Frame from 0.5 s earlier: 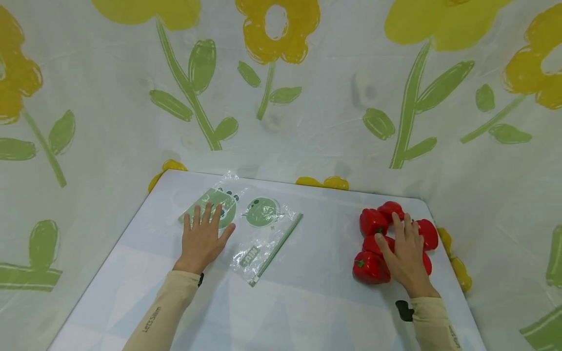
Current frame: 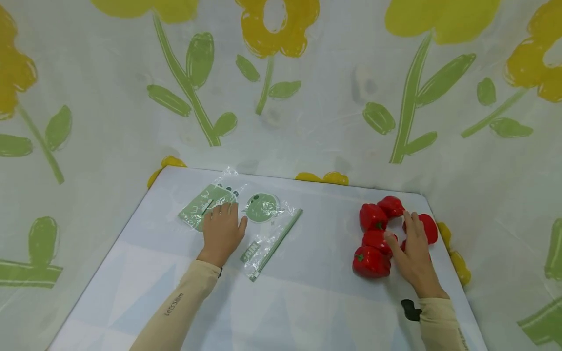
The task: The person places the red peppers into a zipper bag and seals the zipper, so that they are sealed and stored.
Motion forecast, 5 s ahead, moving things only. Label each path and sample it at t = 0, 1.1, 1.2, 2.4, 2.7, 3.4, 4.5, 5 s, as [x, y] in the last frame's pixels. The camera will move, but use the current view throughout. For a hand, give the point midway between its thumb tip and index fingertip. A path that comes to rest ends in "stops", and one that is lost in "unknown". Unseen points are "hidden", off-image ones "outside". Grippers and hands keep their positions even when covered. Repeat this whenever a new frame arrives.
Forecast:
red bell pepper: [371, 262] [371, 262] [371, 262] [370, 264] [367, 265] [346, 255] [315, 235] [300, 225]
left hand: [237, 212] [272, 240] [271, 239] [270, 237] [270, 236] [272, 234] [275, 232] [276, 231]
right hand: [395, 225] [392, 250] [390, 254] [373, 266] [369, 266] [355, 252] [324, 235] [309, 225]

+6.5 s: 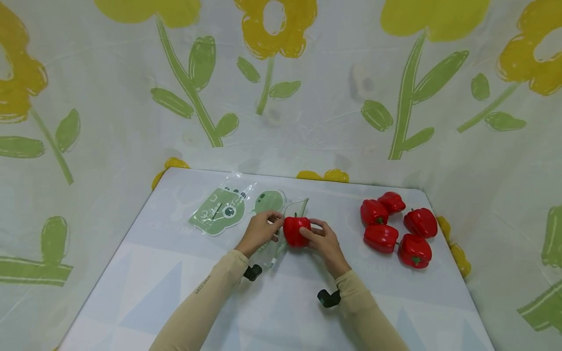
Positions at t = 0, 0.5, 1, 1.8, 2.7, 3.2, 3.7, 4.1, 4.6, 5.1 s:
red bell pepper: [297, 232] [297, 233] [295, 234] [290, 232] [274, 236] [260, 230] stops
right hand: [305, 225] [306, 227] [303, 228] [298, 228] [288, 228] [280, 230] [296, 221] [311, 220] [325, 223] [351, 227]

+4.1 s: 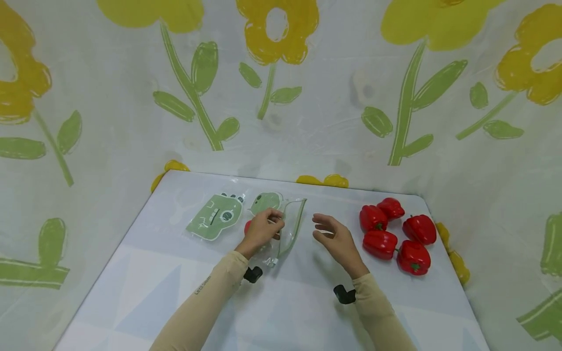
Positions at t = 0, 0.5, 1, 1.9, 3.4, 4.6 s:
red bell pepper: [379, 244] [379, 244] [379, 244] [378, 243] [368, 232] [334, 230]
right hand: [311, 225] [325, 228] [351, 232] [374, 243] [373, 234] [340, 228]

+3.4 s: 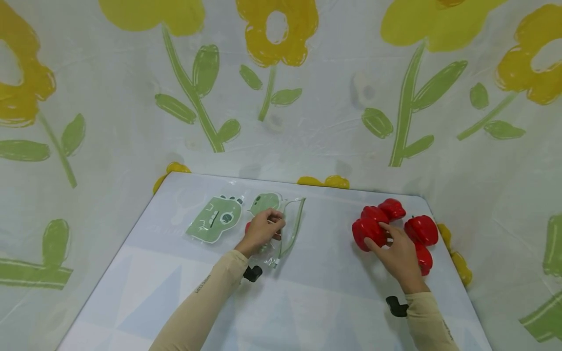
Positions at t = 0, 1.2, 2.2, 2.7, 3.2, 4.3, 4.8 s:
red bell pepper: [369, 233] [334, 230] [305, 232] [295, 233] [290, 234] [287, 233] [282, 236]
right hand: [373, 234] [340, 229] [310, 228] [299, 228] [302, 233] [296, 232] [290, 231]

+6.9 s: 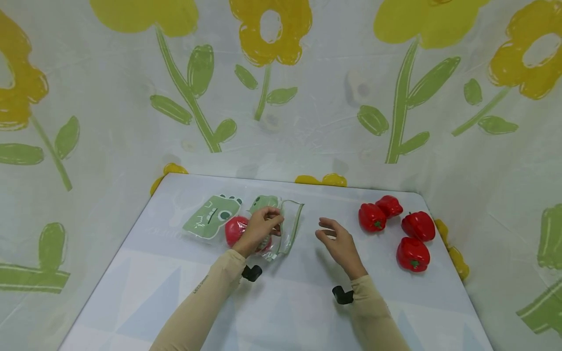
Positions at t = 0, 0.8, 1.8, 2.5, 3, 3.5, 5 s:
red bell pepper: [413, 254] [413, 254] [412, 253] [412, 254] [408, 252] [395, 244] [365, 240]
right hand: [316, 226] [369, 224] [411, 248] [414, 255] [411, 256] [400, 245] [372, 238]

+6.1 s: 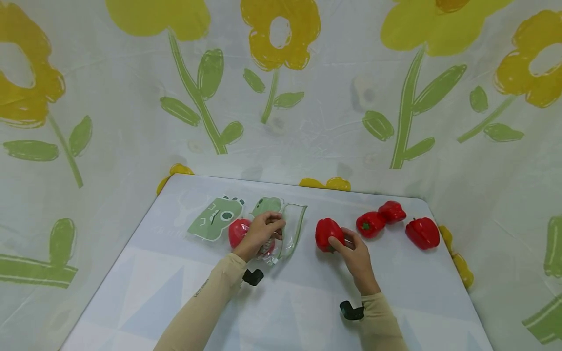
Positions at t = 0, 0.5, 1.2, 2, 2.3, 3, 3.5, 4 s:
red bell pepper: [264, 244] [264, 244] [264, 244] hidden hidden [247, 236] stops
red bell pepper: [329, 235] [309, 235] [290, 241] [284, 242] [281, 242] [272, 243] stops
right hand: [335, 234] [314, 235] [297, 238] [295, 241] [292, 241] [281, 243] [281, 244] [290, 239]

